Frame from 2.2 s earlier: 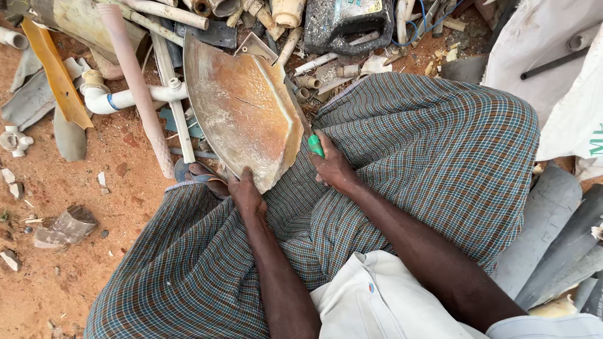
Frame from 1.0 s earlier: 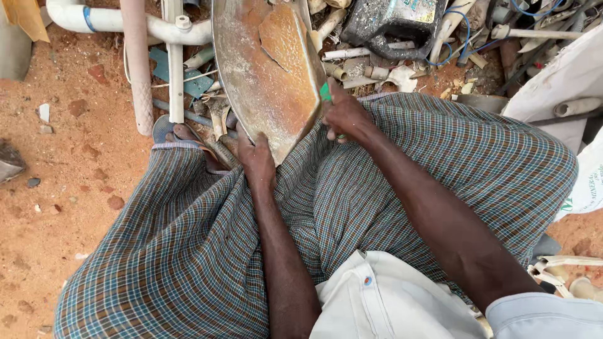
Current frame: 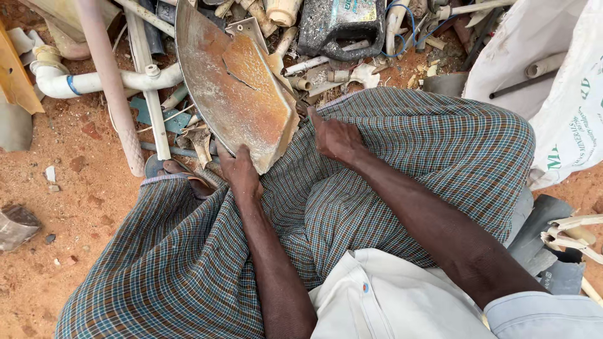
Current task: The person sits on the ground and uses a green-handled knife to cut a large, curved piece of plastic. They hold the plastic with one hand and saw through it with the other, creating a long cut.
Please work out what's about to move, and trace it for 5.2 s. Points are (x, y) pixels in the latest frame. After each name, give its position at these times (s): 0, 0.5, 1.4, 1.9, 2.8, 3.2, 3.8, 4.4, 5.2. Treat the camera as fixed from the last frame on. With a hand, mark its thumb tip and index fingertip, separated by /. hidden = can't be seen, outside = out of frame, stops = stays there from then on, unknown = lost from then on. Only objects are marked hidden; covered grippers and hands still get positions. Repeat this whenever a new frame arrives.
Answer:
large curved rust-stained plastic piece: (236, 87) (231, 86) (238, 87) (248, 91) (256, 79) (232, 89) (237, 91) (229, 93) (225, 88)
green-handled knife: (306, 105) (290, 89) (308, 128) (325, 121) (351, 149) (329, 153) (324, 141) (322, 142) (325, 135)
left hand: (246, 144)/(222, 132) (245, 145)/(218, 132) (245, 144)/(216, 134) (245, 149)/(221, 132) (279, 137)/(255, 133) (271, 143)/(251, 141) (275, 145)/(257, 141) (269, 145)/(255, 139) (269, 146)/(245, 148)
right hand: (316, 129)/(321, 130) (306, 102)/(306, 93) (317, 160)/(321, 132) (338, 150)/(344, 114) (345, 182)/(354, 144) (332, 184)/(337, 147) (325, 171)/(331, 134) (324, 173)/(328, 136) (320, 164)/(325, 127)

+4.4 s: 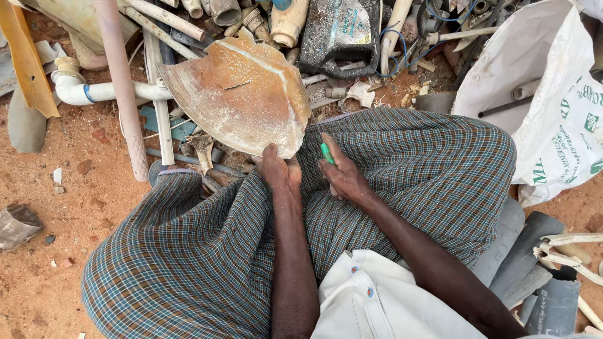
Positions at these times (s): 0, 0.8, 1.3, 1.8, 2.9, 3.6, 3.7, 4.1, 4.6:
large curved rust-stained plastic piece: (239, 95) (237, 89) (225, 98) (214, 102) (239, 100) (237, 104) (235, 90) (238, 99) (239, 100)
green-handled knife: (321, 141) (325, 135) (315, 140) (311, 148) (315, 143) (313, 150) (316, 139) (319, 138) (312, 147)
left hand: (272, 144)/(259, 140) (272, 144)/(249, 147) (276, 142)/(235, 139) (269, 142)/(232, 142) (277, 149)/(245, 150) (272, 151)/(247, 154) (272, 152)/(248, 154) (273, 153)/(247, 151) (272, 151)/(252, 153)
right hand: (321, 169)/(327, 137) (318, 161)/(324, 129) (317, 161)/(318, 143) (316, 159)/(318, 139) (322, 167)/(325, 132) (319, 168)/(324, 135) (318, 167)/(324, 134) (321, 165)/(326, 134) (316, 161)/(320, 126)

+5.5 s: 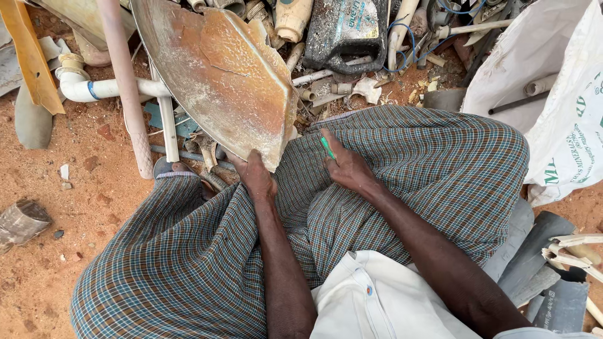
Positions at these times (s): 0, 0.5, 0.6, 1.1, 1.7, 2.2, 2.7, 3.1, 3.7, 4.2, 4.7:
large curved rust-stained plastic piece: (224, 80) (224, 76) (236, 79) (247, 82) (236, 94) (204, 80) (204, 78) (212, 77) (212, 74) (187, 66) (234, 80)
green-handled knife: (320, 137) (320, 137) (321, 123) (329, 114) (320, 145) (314, 153) (312, 152) (316, 142) (315, 139) (321, 155) (355, 93)
left hand: (259, 154)/(225, 148) (252, 153)/(220, 142) (256, 155)/(226, 142) (263, 153)/(233, 141) (263, 152)/(231, 147) (253, 147)/(213, 146) (251, 146)/(215, 146) (252, 144)/(215, 142) (248, 146)/(212, 139) (237, 144)/(199, 145) (257, 143)/(263, 132)
right hand: (330, 161)/(329, 127) (329, 158)/(325, 125) (330, 153)/(327, 122) (332, 139)/(341, 106) (321, 169)/(327, 138) (315, 175)/(319, 142) (316, 178)/(320, 147) (319, 160)/(323, 129) (325, 162)/(321, 133) (329, 180)/(327, 149) (358, 130)/(368, 100)

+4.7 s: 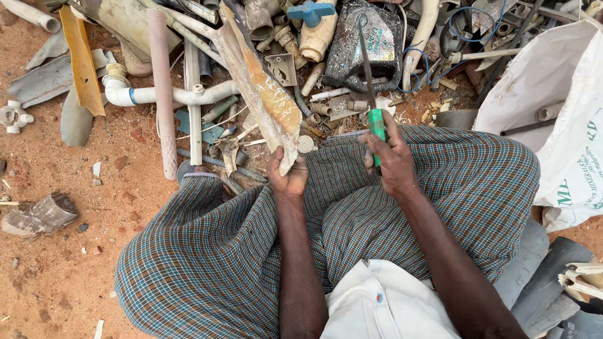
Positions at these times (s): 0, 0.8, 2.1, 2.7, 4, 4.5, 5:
large curved rust-stained plastic piece: (262, 89) (266, 96) (275, 99) (261, 97) (283, 93) (276, 96) (285, 99)
green-handled knife: (372, 104) (320, 131) (377, 115) (329, 145) (311, 164) (325, 144) (330, 138)
left hand: (278, 148)/(284, 138) (293, 155)/(298, 155) (287, 149)/(272, 140) (279, 145)/(253, 140) (285, 143)/(264, 139) stops
right hand: (374, 137)/(384, 111) (327, 150)/(328, 122) (369, 142)/(380, 124) (340, 171)/(341, 147) (327, 172)/(326, 147) (339, 170)/(338, 143) (339, 167)/(338, 143)

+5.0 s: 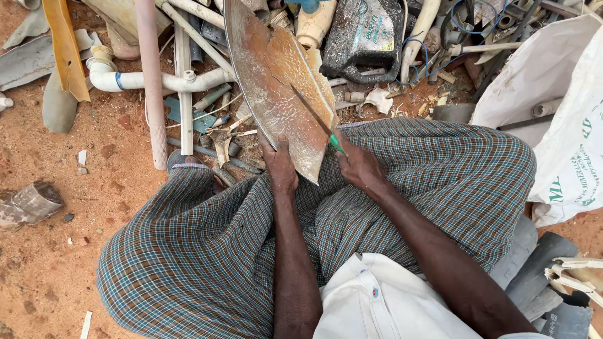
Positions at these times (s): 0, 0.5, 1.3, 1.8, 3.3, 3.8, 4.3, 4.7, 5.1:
large curved rust-stained plastic piece: (281, 89) (282, 84) (280, 87) (288, 95) (297, 91) (297, 95) (304, 97) stops
green-handled knife: (327, 131) (310, 152) (323, 131) (322, 138) (312, 141) (324, 131) (321, 134) stops
left hand: (282, 137)/(261, 130) (284, 138)/(262, 132) (285, 141)/(264, 134) (287, 139)/(267, 129) (294, 141)/(274, 132) stops
right hand: (336, 161)/(335, 136) (331, 165)/(325, 138) (333, 159)/(330, 137) (332, 151)/(329, 132) (329, 153)/(328, 130) (328, 149)/(329, 127) (331, 150)/(329, 126) (332, 153)/(334, 131) (331, 146)/(332, 126)

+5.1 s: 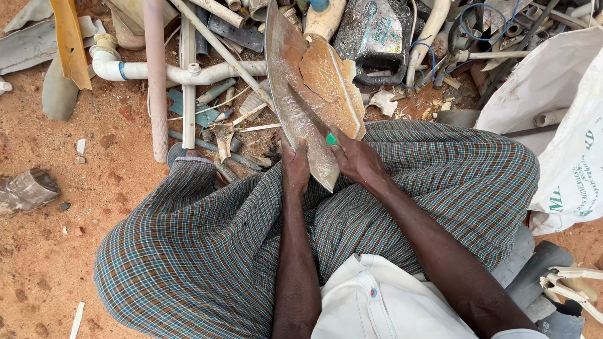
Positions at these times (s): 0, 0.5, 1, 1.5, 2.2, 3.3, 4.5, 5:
large curved rust-stained plastic piece: (312, 94) (309, 85) (305, 95) (305, 94) (286, 89) (286, 82) (270, 81) (272, 81)
green-handled knife: (323, 130) (316, 136) (330, 130) (334, 129) (339, 130) (334, 141) (331, 144) (343, 130)
left hand: (301, 139)/(280, 129) (301, 138)/(284, 128) (301, 141)/(285, 131) (296, 142)/(275, 131) (288, 138)/(265, 127) (285, 135)/(265, 127) (276, 132)/(256, 126) (275, 132)/(254, 126)
right hand: (335, 145)/(336, 125) (332, 147)/(331, 124) (339, 145)/(341, 124) (339, 151)/(340, 130) (345, 156)/(344, 135) (348, 158)/(347, 138) (344, 161)/(346, 140) (350, 155)/(350, 136)

